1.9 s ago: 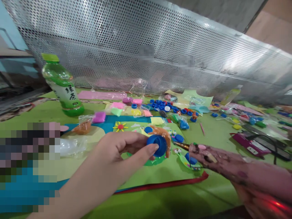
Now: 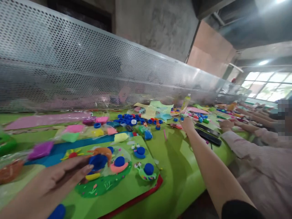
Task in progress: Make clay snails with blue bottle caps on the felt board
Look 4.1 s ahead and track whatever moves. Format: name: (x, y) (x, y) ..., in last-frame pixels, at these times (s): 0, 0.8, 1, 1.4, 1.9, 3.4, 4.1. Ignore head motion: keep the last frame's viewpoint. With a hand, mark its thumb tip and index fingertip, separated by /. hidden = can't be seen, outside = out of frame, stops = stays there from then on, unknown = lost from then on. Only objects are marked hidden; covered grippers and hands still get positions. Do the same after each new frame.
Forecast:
orange clay snail with blue cap: (99, 161) (99, 194) (95, 206) (96, 212) (96, 212) (65, 175) (64, 181)
left hand: (86, 169)/(95, 157) (85, 206)/(102, 184) (84, 210)/(103, 192) (84, 213)/(105, 196) (81, 211)/(96, 194) outside outside
right hand: (177, 118)/(179, 116) (108, 171)/(95, 178) (108, 181)/(94, 187) (108, 199)/(96, 195) (105, 207)/(97, 195) (65, 178)/(75, 167) (62, 183)/(74, 174)

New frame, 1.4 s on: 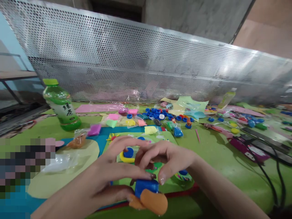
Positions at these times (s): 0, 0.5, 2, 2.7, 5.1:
orange clay snail with blue cap: (148, 194) (147, 194) (110, 151) (109, 155) (107, 158)
left hand: (137, 191)/(152, 181) (132, 187)/(144, 177) (74, 127)/(74, 124) (77, 126)/(77, 124) (87, 170)/(93, 145)
right hand: (159, 187)/(145, 178) (158, 194)/(145, 178) (111, 153)/(117, 147) (109, 157)/(117, 152) (125, 163)/(110, 156)

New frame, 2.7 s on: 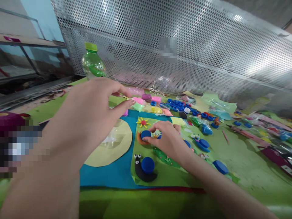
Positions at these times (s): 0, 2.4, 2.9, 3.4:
left hand: (134, 98)/(127, 97) (125, 146)/(132, 123) unknown
right hand: (144, 138)/(151, 135) (162, 147)/(145, 138) (152, 156)/(142, 142) (153, 154)/(141, 144)

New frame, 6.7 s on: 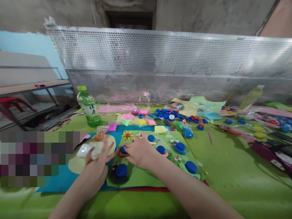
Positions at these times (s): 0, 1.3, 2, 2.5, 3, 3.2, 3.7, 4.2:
green felt board with snails: (153, 159) (153, 159) (153, 159) (153, 159) (153, 159) (153, 159) (152, 162) (163, 164)
left hand: (102, 164)/(108, 141) (103, 154)/(106, 131) (108, 157)/(112, 134) (98, 160)/(101, 161) (65, 101)/(88, 90) (136, 110)/(136, 106) (126, 126)/(127, 123) (133, 129)/(136, 128)
right hand: (126, 157)/(129, 155) (139, 154)/(129, 154) (138, 154)/(129, 156) (125, 142)/(125, 145) outside/(275, 106) (247, 149)/(244, 137) (181, 198)/(173, 180) (199, 176)/(193, 174)

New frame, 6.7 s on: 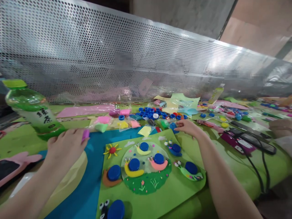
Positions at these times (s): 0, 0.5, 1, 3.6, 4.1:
bag of white clay: (22, 186) (22, 186) (22, 186) hidden (133, 132)
bag of blue clay: (175, 127) (176, 121) (171, 126) (182, 132) (182, 132)
right hand: (174, 129)/(176, 129) (177, 123)/(175, 119) (173, 129)/(169, 124) (181, 127)/(184, 132) (159, 137)/(151, 135)

